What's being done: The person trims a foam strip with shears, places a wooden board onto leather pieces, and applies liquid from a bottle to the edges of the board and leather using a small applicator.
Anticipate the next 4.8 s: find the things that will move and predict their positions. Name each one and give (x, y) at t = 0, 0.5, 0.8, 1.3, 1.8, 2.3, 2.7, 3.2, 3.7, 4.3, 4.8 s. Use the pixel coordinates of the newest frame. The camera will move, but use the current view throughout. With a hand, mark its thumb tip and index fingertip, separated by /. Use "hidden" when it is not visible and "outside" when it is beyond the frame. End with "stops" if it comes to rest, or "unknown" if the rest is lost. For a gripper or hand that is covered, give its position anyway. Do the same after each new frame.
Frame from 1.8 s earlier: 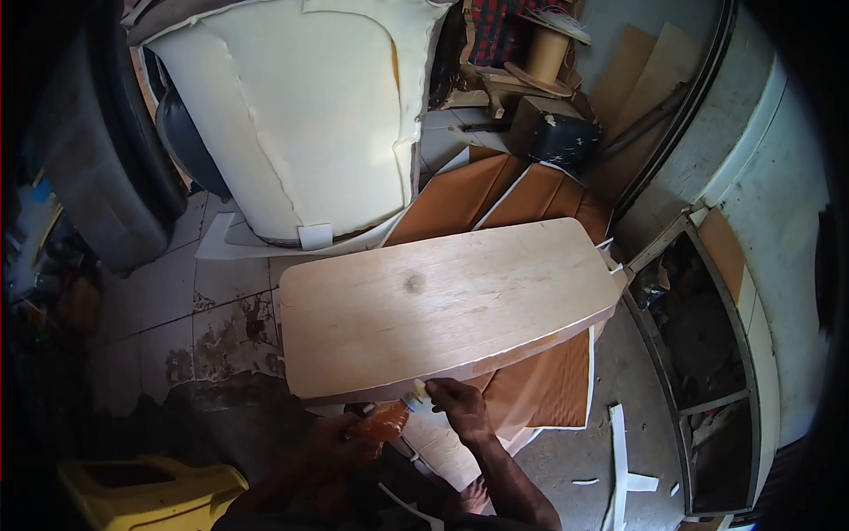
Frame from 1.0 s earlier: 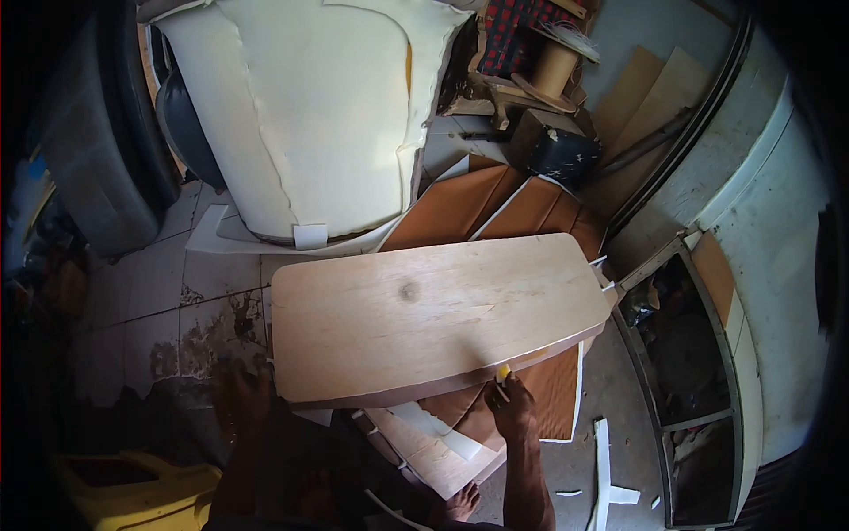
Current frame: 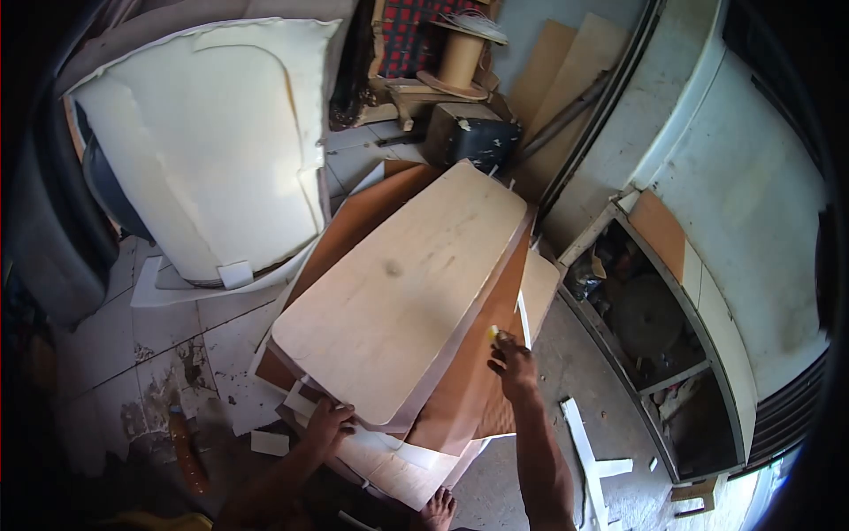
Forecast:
plastic bottle of amber glue: (187, 454) (187, 454) (187, 454) (187, 454) (187, 454) (187, 454) (187, 454) (188, 464) (250, 460) (281, 454) (295, 469)
small yellow sponge applicator: (492, 335) (482, 300) (460, 333) (463, 335) hidden hidden hidden (402, 432) (339, 418) (328, 467) (457, 339)
left hand: (349, 407)/(346, 398) (349, 420)/(351, 425) (352, 425)/(355, 428) (371, 440)/(374, 444) (373, 440)/(376, 445) (373, 438)/(374, 442) (373, 438)/(375, 442) (190, 419)/(174, 418) (256, 451)/(242, 438) (309, 456)/(288, 433) (314, 466)/(290, 445)
right hand: (502, 335)/(496, 334) (484, 298)/(484, 299) (461, 332)/(459, 323) (465, 340)/(466, 336) (403, 427)/(397, 419) (417, 419)/(414, 410) (410, 424)/(405, 419) (404, 436)/(402, 433) (348, 419)/(346, 413) (347, 453)/(343, 446) (462, 342)/(461, 335)

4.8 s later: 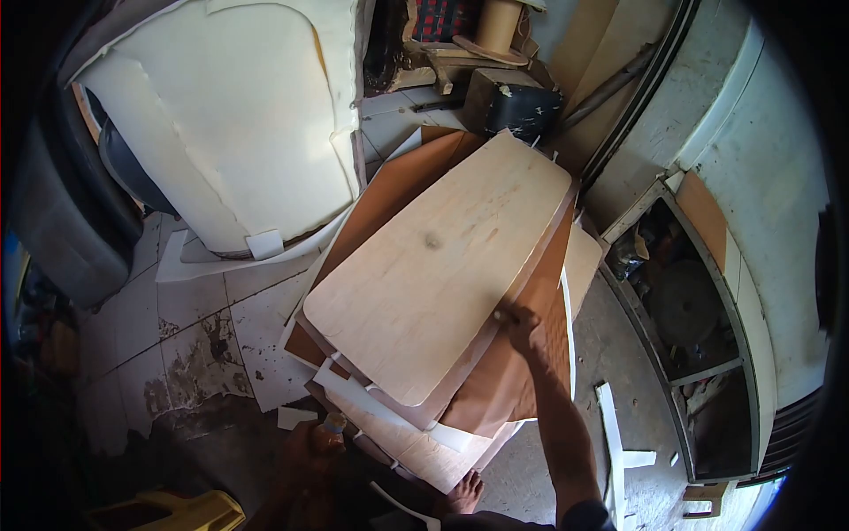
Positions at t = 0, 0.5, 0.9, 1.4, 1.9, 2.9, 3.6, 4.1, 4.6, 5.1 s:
wooden board with leather backing: (446, 263) (446, 263) (446, 263) (462, 261) (494, 275) (500, 281) (501, 289) (458, 235) (462, 236) (471, 236)
plastic bottle of amber glue: (322, 449) (329, 451) (340, 446) (388, 425) (454, 452) (419, 451) (379, 426) (401, 373) (458, 379) (456, 378)
small yellow sponge applicator: (499, 315) (479, 344) (514, 298) (534, 305) (515, 346) (464, 438) (517, 427) (554, 332) hidden hidden
left hand: (342, 448)/(318, 425) (351, 451)/(331, 426) (361, 442)/(352, 417) (408, 402)/(404, 401) (475, 441)/(466, 432) (433, 453)/(417, 432) (400, 414)/(388, 400) (407, 338)/(397, 335) (489, 370)/(479, 357) (484, 367)/(474, 352)
right hand: (503, 318)/(502, 311) (499, 343)/(499, 339) (520, 294)/(520, 290) (537, 306)/(537, 305) (514, 421)/(516, 417) (473, 443)/(471, 437) (524, 425)/(518, 422) (553, 337)/(547, 335) (531, 334)/(531, 328) (518, 352)/(519, 351)

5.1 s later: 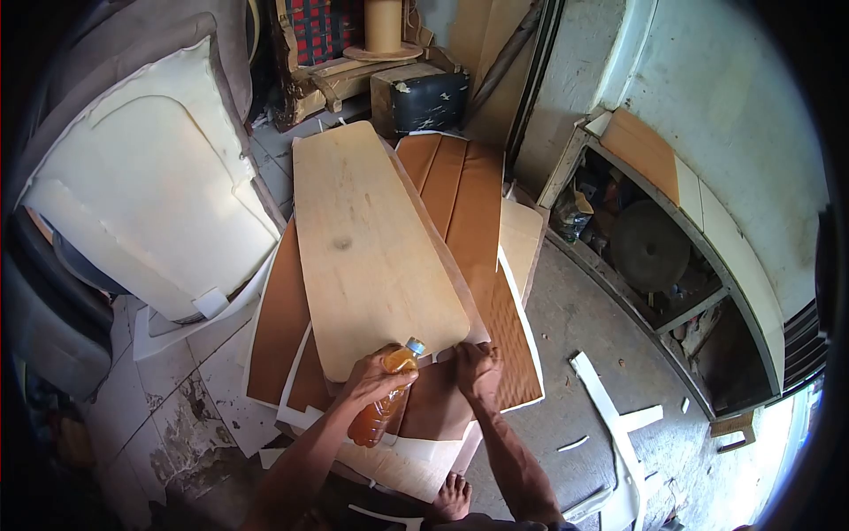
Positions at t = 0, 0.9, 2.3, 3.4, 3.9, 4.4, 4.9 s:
plastic bottle of amber glue: (382, 394) (382, 407) (381, 401) (375, 413) (357, 412) (336, 410) (334, 411)
small yellow sponge applicator: hidden (432, 365) (472, 335) (424, 382) (406, 382) hidden hidden
left hand: (418, 375)/(408, 362) (414, 403)/(392, 373) (409, 389)/(393, 361) (400, 413)/(378, 389) (380, 410)/(360, 389) (364, 393)/(349, 370) (361, 393)/(346, 369)
right hand: (463, 350)/(465, 347) (443, 368)/(441, 362) (476, 350)/(473, 343) (426, 382)/(427, 376) (419, 384)/(418, 381) (423, 363)/(427, 358) (400, 375)/(404, 370)

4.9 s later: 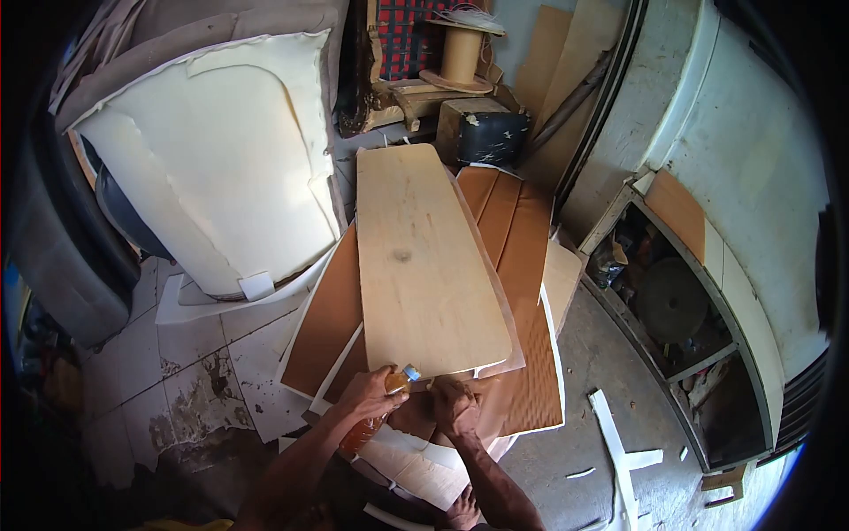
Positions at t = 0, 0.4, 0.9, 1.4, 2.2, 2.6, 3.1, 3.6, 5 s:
wooden board with leather backing: (424, 262) (428, 261) (431, 264) (445, 263) stops
plastic bottle of amber glue: (375, 409) (375, 409) (363, 401) (419, 412) (416, 411) (406, 425) (402, 430) (405, 415) (406, 420)
small yellow sponge applicator: hidden hidden (477, 381) hidden hidden (458, 392) (456, 404) hidden (503, 372)
left hand: (406, 396)/(394, 372) (406, 395)/(395, 370) (386, 377)/(374, 365) (444, 389)/(437, 382) (442, 392)/(432, 385) (441, 424)/(424, 394) (435, 422)/(414, 405) (437, 405)/(431, 377) (440, 412)/(431, 383)
right hand: (444, 384)/(448, 381) (519, 353)/(518, 350) (482, 384)/(482, 380) (489, 380)/(490, 371) (457, 405)/(456, 396) (469, 394)/(469, 390) (464, 402)/(461, 401) (468, 392)/(468, 386) (503, 380)/(504, 375)

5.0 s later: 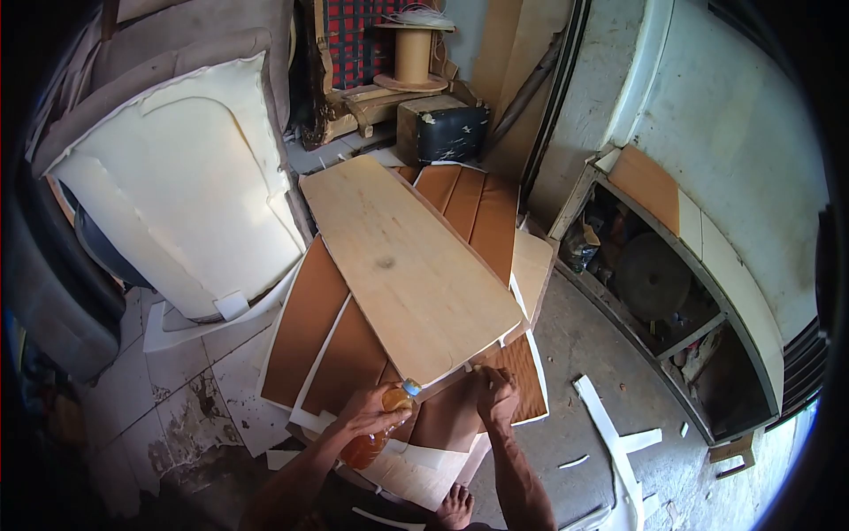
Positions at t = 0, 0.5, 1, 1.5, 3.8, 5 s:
wooden board with leather backing: (406, 265) (406, 265) (406, 265) (406, 265) (406, 265) (347, 348)
plastic bottle of amber glue: (379, 423) (379, 424) (382, 425) (382, 425) (213, 448) (216, 477)
small yellow sponge applicator: (475, 368) (471, 369) (475, 366) (472, 373) (448, 448) (506, 326)
left hand: (411, 413)/(402, 385) (412, 415)/(402, 386) (417, 416)/(406, 390) (413, 419)/(403, 392) (233, 437)/(226, 424) (231, 481)/(217, 451)
right hand: (475, 375)/(477, 370) (482, 372)/(486, 366) (483, 375)/(483, 369) (470, 383)/(468, 377) (460, 447)/(448, 444) (509, 330)/(504, 336)

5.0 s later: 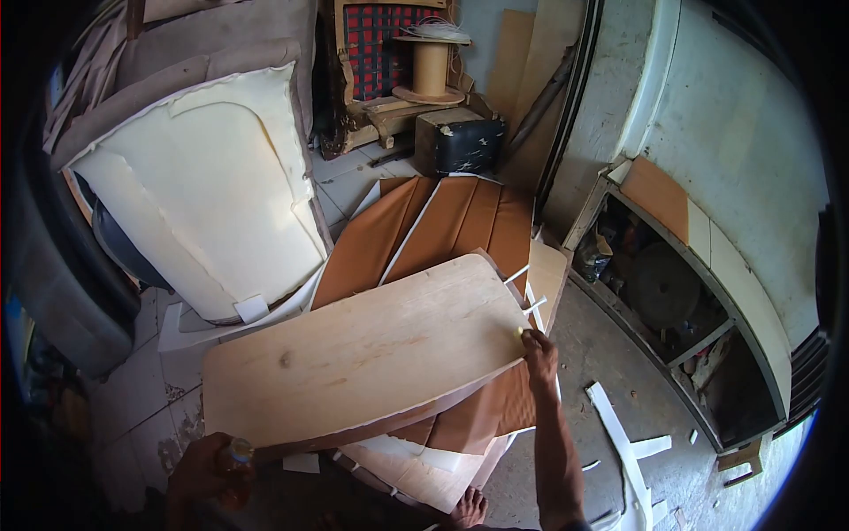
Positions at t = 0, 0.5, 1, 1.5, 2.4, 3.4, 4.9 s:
wooden board with leather backing: (369, 352) (296, 375) (294, 356) (327, 363) stops
plastic bottle of amber glue: (235, 474) (266, 479) (286, 490) (301, 489) (356, 460) (463, 297) (460, 299)
small yellow sponge applicator: (523, 332) (425, 385) (434, 341) (473, 337) (401, 425) (506, 350) (480, 267)
left hand: (250, 478)/(237, 448) (288, 493)/(283, 461) (300, 507)/(302, 477) (311, 505)/(316, 475) (388, 459)/(369, 431) (477, 300)/(460, 285) (471, 301)/(459, 286)
right hand: (526, 336)/(521, 341) (435, 382)/(429, 383) (442, 338)/(435, 340) (483, 336)/(477, 336) (413, 427)/(410, 422) (509, 353)/(503, 355) (495, 270)/(490, 265)

